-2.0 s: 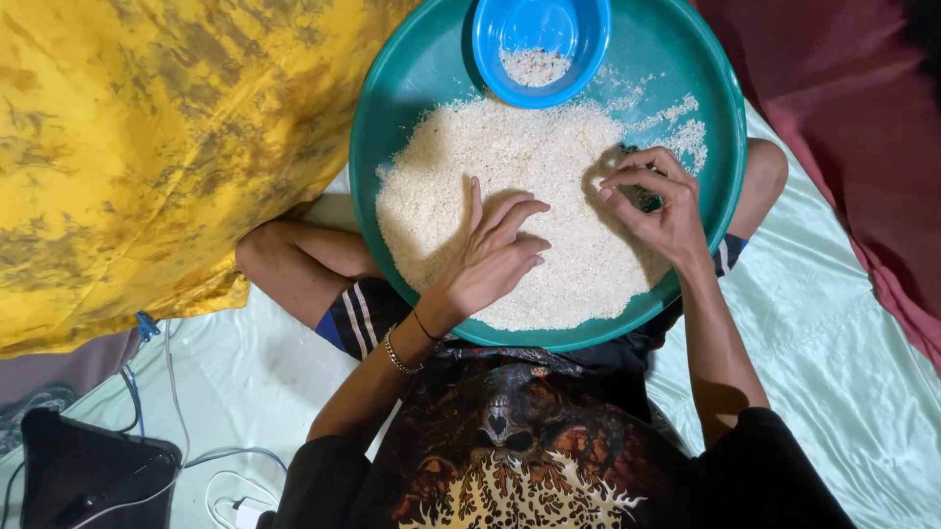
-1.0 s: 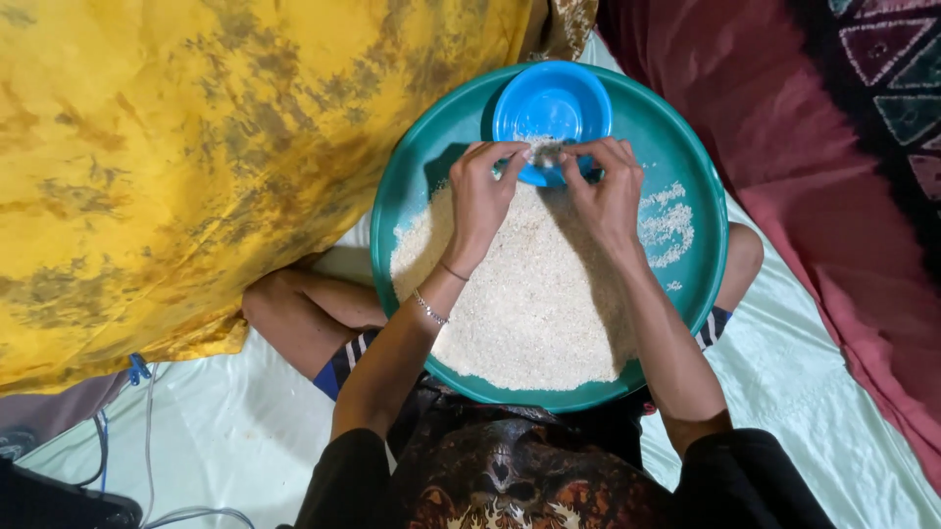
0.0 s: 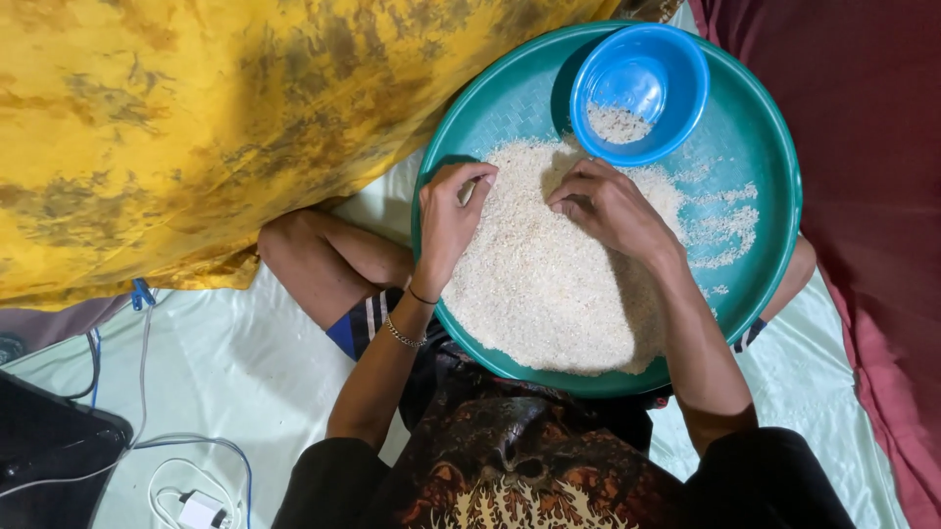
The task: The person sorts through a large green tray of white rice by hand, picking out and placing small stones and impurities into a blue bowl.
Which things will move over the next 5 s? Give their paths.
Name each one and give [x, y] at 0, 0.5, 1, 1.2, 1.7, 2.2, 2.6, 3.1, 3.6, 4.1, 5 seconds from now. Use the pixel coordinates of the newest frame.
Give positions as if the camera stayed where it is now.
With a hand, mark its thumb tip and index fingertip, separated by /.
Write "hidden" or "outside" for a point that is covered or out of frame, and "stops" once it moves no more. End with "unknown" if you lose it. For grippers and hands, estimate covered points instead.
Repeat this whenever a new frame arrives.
left hand: [489, 177]/[495, 169] [507, 162]/[509, 157] [530, 126]/[534, 122] [602, 114]/[607, 108] [572, 121]/[581, 100] [489, 180]/[494, 172] [491, 217]/[496, 213] [494, 234]/[497, 232] [510, 172]/[513, 168] [615, 116]/[630, 98] [476, 169]/[481, 159]
right hand: [555, 210]/[552, 207] [568, 196]/[570, 193] [625, 129]/[623, 130] [647, 110]/[646, 108] [621, 159]/[614, 152] [564, 206]/[559, 200] [564, 200]/[560, 196] [564, 199]/[562, 195] [606, 163]/[602, 163] [670, 123]/[661, 113] [548, 143]/[542, 146]

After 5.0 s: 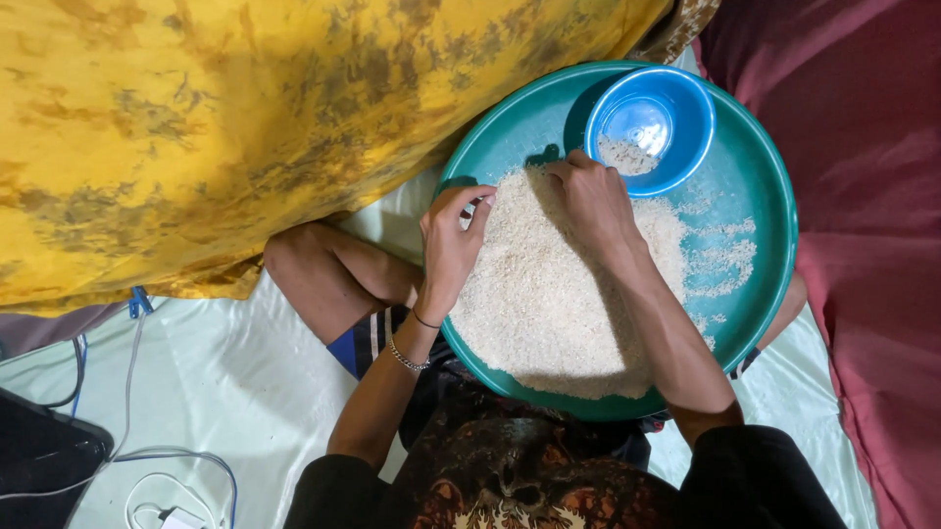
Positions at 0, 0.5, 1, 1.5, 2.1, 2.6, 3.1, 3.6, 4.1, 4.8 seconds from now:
left hand: [489, 199]/[494, 190] [487, 189]/[488, 186] [504, 178]/[509, 174] [491, 166]/[499, 169] [626, 154]/[627, 154] [597, 151]/[609, 146] [499, 207]/[503, 203] [486, 212]/[488, 208] [514, 211]/[516, 205] [511, 221]/[512, 215]
right hand: [555, 176]/[549, 178] [551, 174]/[553, 176] [576, 188]/[574, 183] [586, 191]/[586, 192] [661, 154]/[658, 158] [645, 172]/[640, 167] [574, 205]/[567, 201] [609, 188]/[598, 189] [650, 174]/[634, 159] [577, 240]/[572, 234]

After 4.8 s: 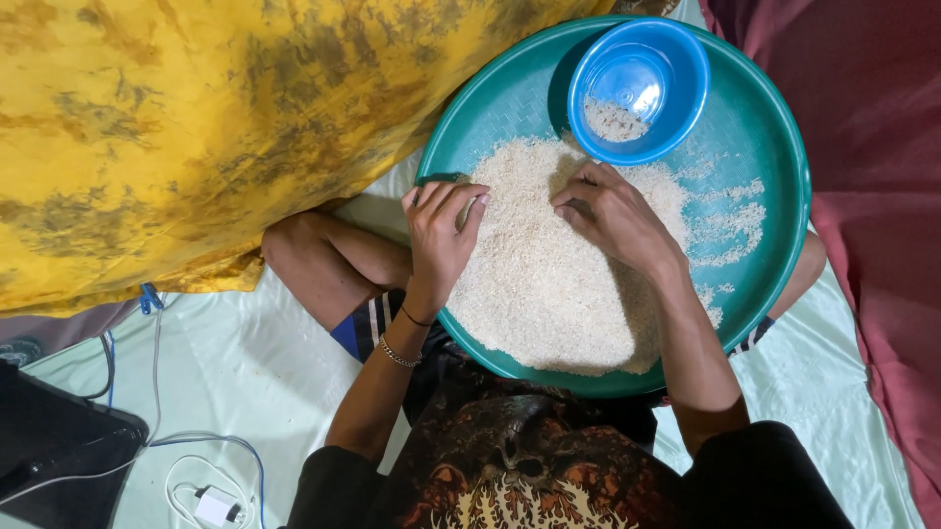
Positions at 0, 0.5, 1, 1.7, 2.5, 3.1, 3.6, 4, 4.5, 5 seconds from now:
left hand: [490, 197]/[491, 192] [493, 200]/[494, 194] [502, 201]/[503, 194] [480, 191]/[498, 181] [518, 212]/[525, 186] [510, 219]/[521, 194] [507, 225]/[519, 203] [507, 221]/[510, 209] [518, 207]/[516, 209] [476, 204]/[476, 204]
right hand: [564, 213]/[560, 207] [577, 214]/[575, 210] [582, 216]/[580, 212] [556, 211]/[524, 197] [619, 236]/[579, 200] [576, 239]/[543, 208] [576, 240]/[541, 215] [590, 220]/[576, 201] [570, 210]/[566, 202] [529, 208]/[526, 201]

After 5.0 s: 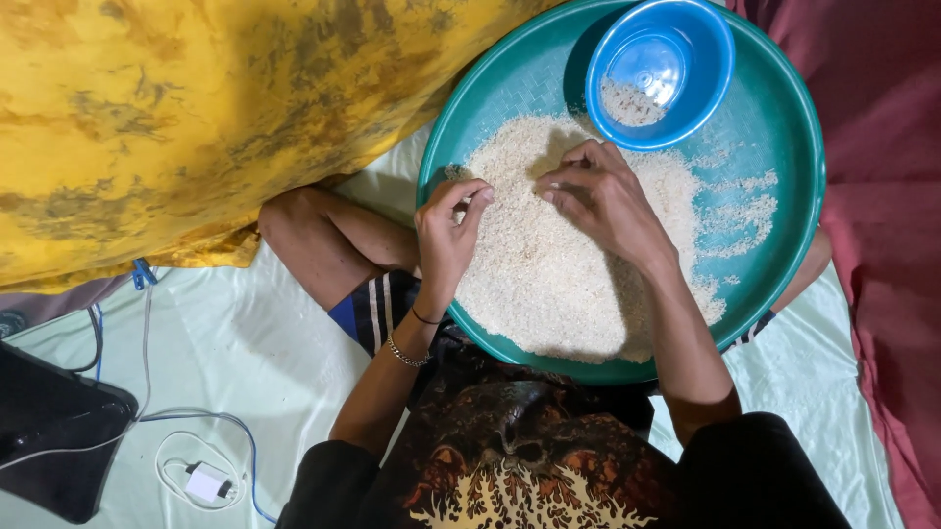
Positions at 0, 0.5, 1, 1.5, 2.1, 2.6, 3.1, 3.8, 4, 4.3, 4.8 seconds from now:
left hand: [491, 189]/[491, 189] [493, 189]/[497, 192] [501, 192]/[503, 196] [589, 152]/[593, 151] [654, 101]/[672, 87] [538, 191]/[534, 167] [566, 262]/[566, 208] [611, 255]/[617, 213] [580, 246]/[579, 207] [548, 226]/[537, 183] [622, 271]/[612, 210]
right hand: [546, 195]/[542, 188] [595, 181]/[588, 173] [574, 197]/[571, 189] [639, 154]/[642, 146] [687, 112]/[685, 96] [610, 211]/[594, 190] [574, 264]/[587, 219] [637, 247]/[641, 225] [625, 241]/[623, 224] [553, 259]/[562, 216] [583, 315]/[604, 246]

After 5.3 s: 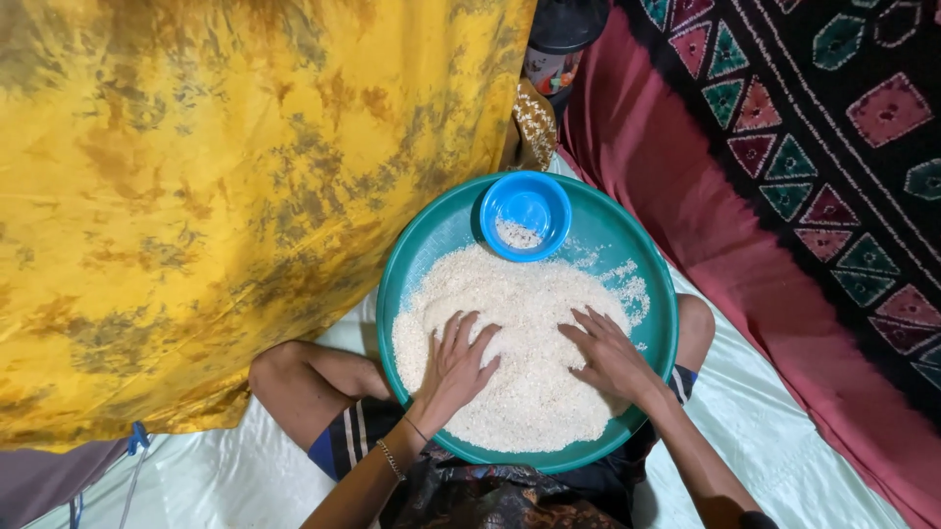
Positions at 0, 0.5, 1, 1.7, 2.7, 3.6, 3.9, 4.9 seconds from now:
large green tray of rice: [526, 322] [526, 322] [526, 322] [526, 322] [526, 322] [526, 322] [526, 322] [530, 301]
left hand: [497, 354]/[498, 328] [477, 348]/[481, 333] [474, 327]/[462, 304] [460, 338]/[432, 311] [478, 325]/[468, 300] [461, 313]/[466, 306] [438, 306]/[426, 287] [390, 320]/[378, 301]
right hand: [573, 372]/[559, 329] [507, 345]/[512, 317] [518, 350]/[517, 330] [583, 325]/[594, 299] [546, 328]/[548, 302] [573, 295]/[573, 302] [609, 286]/[615, 281] [667, 279]/[664, 279]

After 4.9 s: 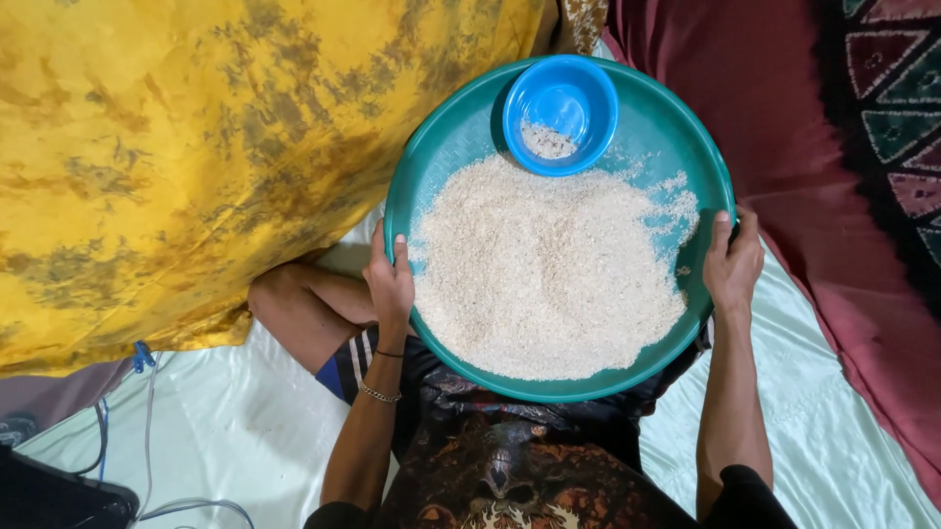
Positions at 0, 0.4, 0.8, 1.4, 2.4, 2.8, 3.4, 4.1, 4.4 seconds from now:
left hand: [400, 239]/[387, 217] [399, 224]/[389, 201] [398, 222]/[388, 201] [449, 223]/[435, 196] [464, 296]/[458, 293] [461, 288]/[458, 289] [432, 247]/[432, 247] [565, 144]/[561, 146] [571, 148]/[564, 148]
right hand: [730, 215]/[724, 213] [723, 224]/[722, 228] [721, 223]/[722, 219] [665, 210]/[671, 189] [518, 237]/[518, 234] [508, 257]/[506, 253] [512, 248]/[514, 246] [589, 146]/[592, 144] [588, 153]/[587, 149]

